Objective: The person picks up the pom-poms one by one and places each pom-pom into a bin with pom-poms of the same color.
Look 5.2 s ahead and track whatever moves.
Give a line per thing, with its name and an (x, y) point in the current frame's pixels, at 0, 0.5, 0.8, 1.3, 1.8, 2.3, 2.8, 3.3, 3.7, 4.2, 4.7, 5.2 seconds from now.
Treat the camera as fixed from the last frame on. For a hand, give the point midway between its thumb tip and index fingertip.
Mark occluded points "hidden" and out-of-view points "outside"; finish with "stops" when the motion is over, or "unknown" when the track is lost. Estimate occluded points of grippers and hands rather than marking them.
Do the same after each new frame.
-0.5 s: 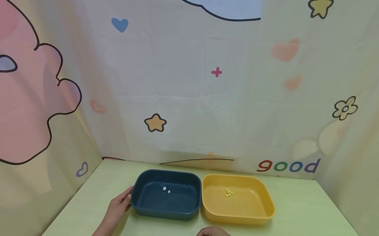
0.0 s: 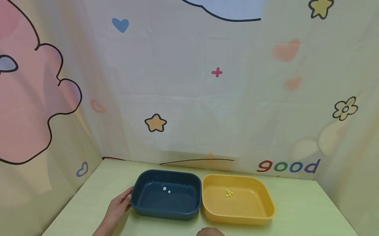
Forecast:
small white pom-pom: hidden hidden (192, 227) (188, 195) (184, 180) (179, 176) (179, 181) (175, 186) (177, 190) (169, 188) stops

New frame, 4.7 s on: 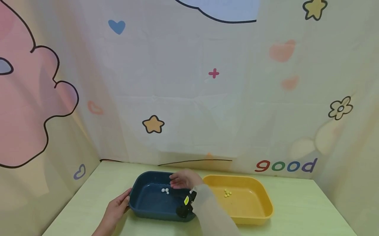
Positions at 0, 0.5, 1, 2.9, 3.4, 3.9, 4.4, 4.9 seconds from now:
large white pom-pom: hidden hidden hidden hidden hidden hidden (194, 220) (189, 197)
right hand: (173, 174) (173, 172) (179, 188) unknown

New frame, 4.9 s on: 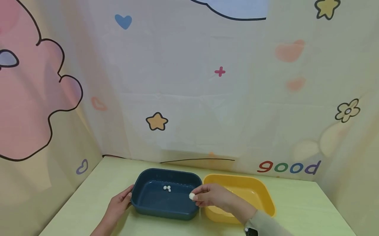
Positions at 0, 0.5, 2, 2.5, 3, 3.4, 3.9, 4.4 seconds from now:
large white pom-pom: (192, 196) (187, 179) (177, 182) (174, 188) (174, 190) (173, 190) (173, 186) (173, 186)
right hand: (193, 192) (189, 176) (180, 178) (178, 184) (177, 185) (177, 185) (177, 172) (176, 168)

